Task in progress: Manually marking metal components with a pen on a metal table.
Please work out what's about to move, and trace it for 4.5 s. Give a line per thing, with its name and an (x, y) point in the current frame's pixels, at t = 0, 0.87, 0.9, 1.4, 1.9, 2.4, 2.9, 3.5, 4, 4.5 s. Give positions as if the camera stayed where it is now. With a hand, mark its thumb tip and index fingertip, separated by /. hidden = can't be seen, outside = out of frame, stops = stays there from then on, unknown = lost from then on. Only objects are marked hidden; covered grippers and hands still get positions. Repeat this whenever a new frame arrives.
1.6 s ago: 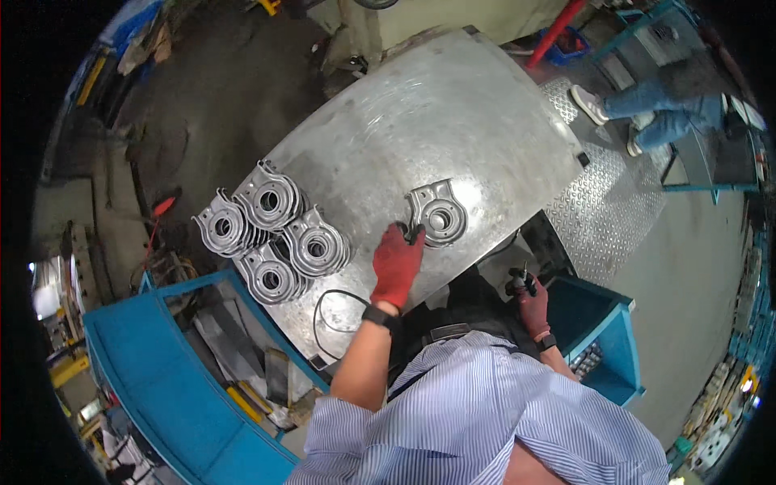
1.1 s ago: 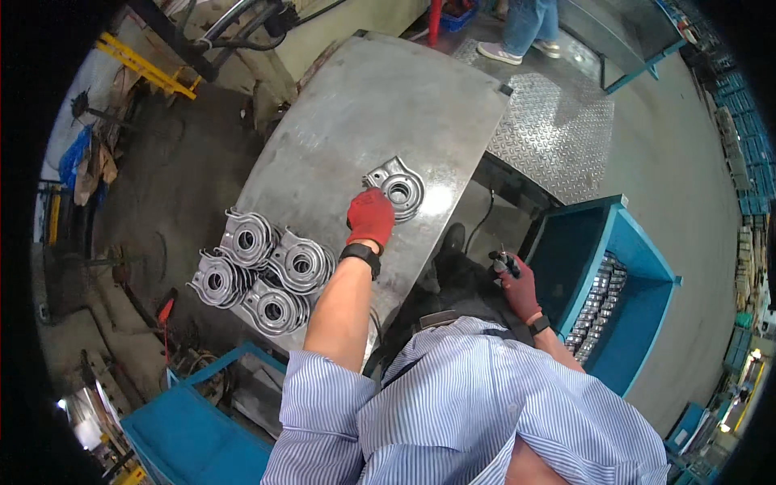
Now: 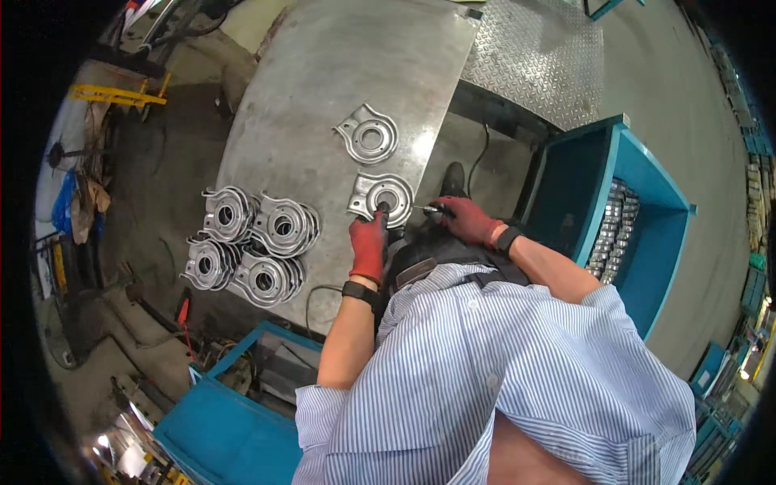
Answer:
black marker pen: (436, 210) (431, 213) (430, 210) (423, 209) (425, 210) (427, 211) (449, 200) (455, 207) (469, 196) (472, 192)
round stamped metal bracket: (383, 199) (382, 200) (381, 200) (374, 200) (378, 201) (382, 200) (356, 235) (264, 277) stops
left hand: (387, 206)/(384, 221) (385, 209)/(376, 227) (383, 210)/(375, 227) (375, 208)/(371, 225) (377, 208)/(375, 225) (383, 209)/(374, 224) (345, 244)/(335, 243) (259, 288)/(241, 287) (351, 197)/(324, 191) (377, 152)/(356, 160)
right hand: (448, 221)/(437, 205) (441, 224)/(433, 206) (441, 225)/(432, 207) (441, 224)/(432, 206) (440, 223)/(430, 207) (440, 223)/(431, 206) (455, 210)/(447, 194) (463, 215)/(453, 199) (473, 208)/(467, 190) (477, 205)/(474, 187)

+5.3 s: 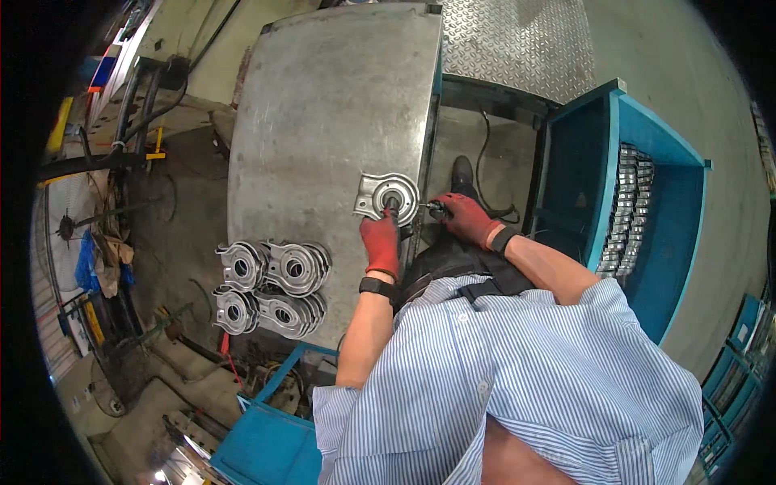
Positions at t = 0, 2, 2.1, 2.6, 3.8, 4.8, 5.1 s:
black marker pen: (436, 206) (463, 199) (463, 201) (481, 198) (471, 190) (544, 115) (554, 128)
round stamped metal bracket: (389, 199) (245, 312) (240, 315) (234, 308) hidden hidden hidden
left hand: (394, 205)/(385, 219) (244, 317)/(242, 324) (235, 323)/(233, 331) (228, 317)/(228, 328) (198, 288)/(171, 291) unknown
right hand: (447, 220)/(439, 202) (466, 207)/(458, 193) (465, 208)/(458, 193) (477, 205)/(474, 192) (475, 202)/(472, 189) (540, 118)/(537, 118) (551, 128)/(550, 129)

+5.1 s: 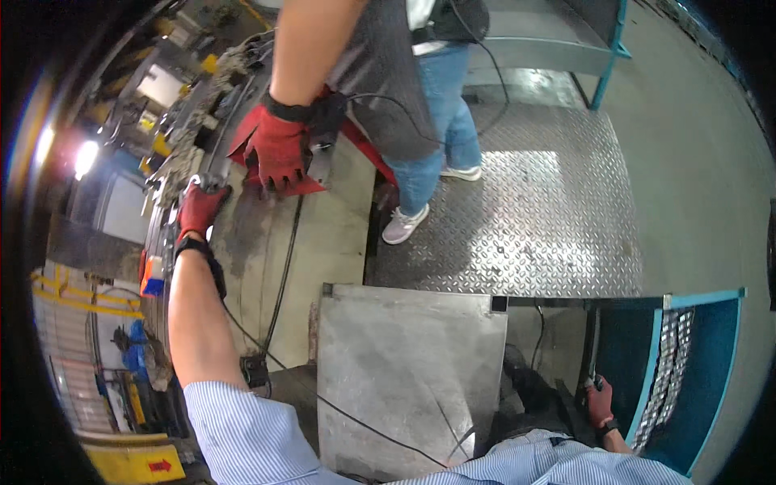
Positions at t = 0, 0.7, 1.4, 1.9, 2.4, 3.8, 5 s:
black marker pen: (597, 381) (596, 376) (560, 386) (547, 424) (533, 465) (491, 472) (493, 469)
round stamped metal bracket: (200, 194) (169, 205) (422, 445) (448, 446) (444, 474) (454, 475) outside
round stamped metal bracket: (200, 194) (174, 206) (422, 452) (448, 450) stops
left hand: (231, 190)/(211, 184) (174, 192)/(156, 190) (423, 456)/(419, 449) (441, 444)/(432, 441) (441, 477)/(442, 475) (459, 476)/(464, 478) outside
right hand: (594, 383)/(592, 381) (594, 379)/(592, 375) (556, 393)/(552, 387) (544, 430)/(539, 421) (533, 472)/(529, 462) (501, 478)/(494, 469) (500, 474)/(493, 465)

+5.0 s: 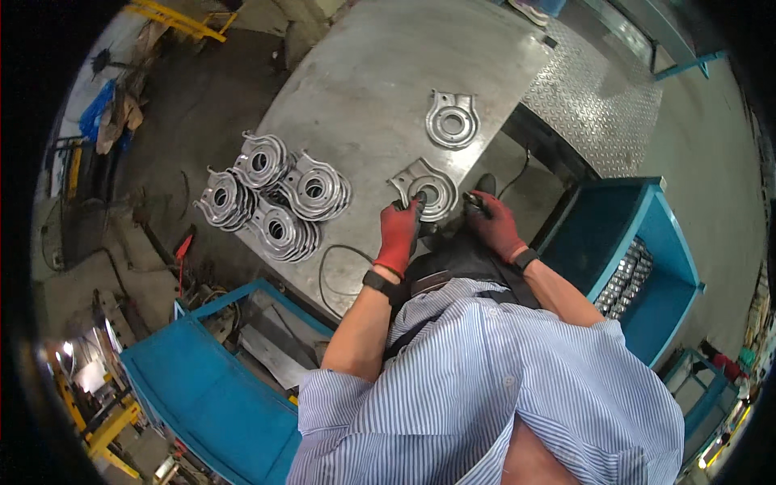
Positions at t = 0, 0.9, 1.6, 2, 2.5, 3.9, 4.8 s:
black marker pen: (475, 202) (480, 205) (513, 208) (515, 205) (476, 197) (476, 194) (475, 187)
round stamped metal bracket: (426, 193) (278, 223) stops
round stamped metal bracket: (452, 121) (452, 121) (450, 122) (448, 139) (440, 168) (438, 168) (430, 163)
left hand: (422, 197)/(418, 212) (306, 206)/(281, 197) (450, 124)/(421, 113) (449, 144)/(428, 137) (438, 173)/(424, 171) (435, 175)/(420, 172) (426, 172)/(418, 168)
right hand: (479, 215)/(478, 195) (482, 215)/(478, 199) (512, 220)/(512, 203) (516, 216)/(515, 203) (481, 209)/(481, 193) (480, 209)/(478, 193) (482, 206)/(480, 184)

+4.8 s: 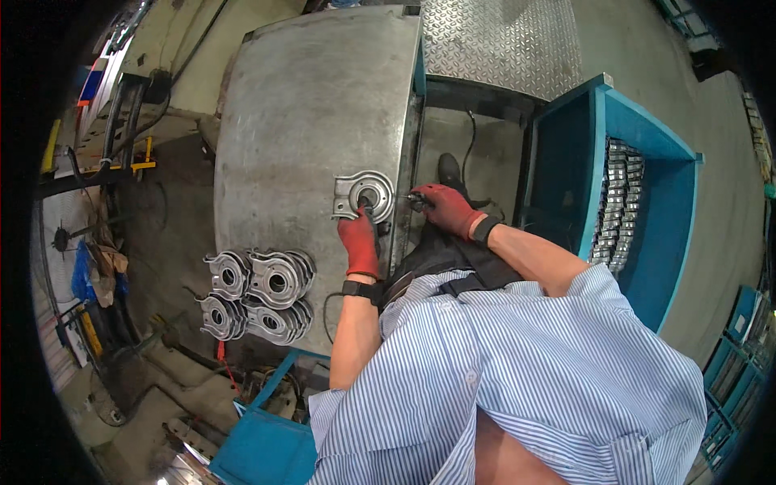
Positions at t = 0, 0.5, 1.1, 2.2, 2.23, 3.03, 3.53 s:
black marker pen: (416, 198) (411, 201) (440, 191) (447, 194) (446, 192) (490, 115) (526, 122)
round stamped metal bracket: (366, 198) (367, 198) (350, 229) hidden hidden hidden hidden
left hand: (367, 207)/(360, 207) (369, 204)/(361, 200) (343, 244)/(333, 241) (250, 339)/(232, 341) (248, 332)/(229, 333) (151, 9)/(130, 26) unknown
right hand: (431, 211)/(419, 193) (429, 211)/(416, 192) (442, 201)/(433, 185) (446, 201)/(443, 187) (449, 200)/(446, 187) (488, 122)/(487, 121) (522, 125)/(522, 127)

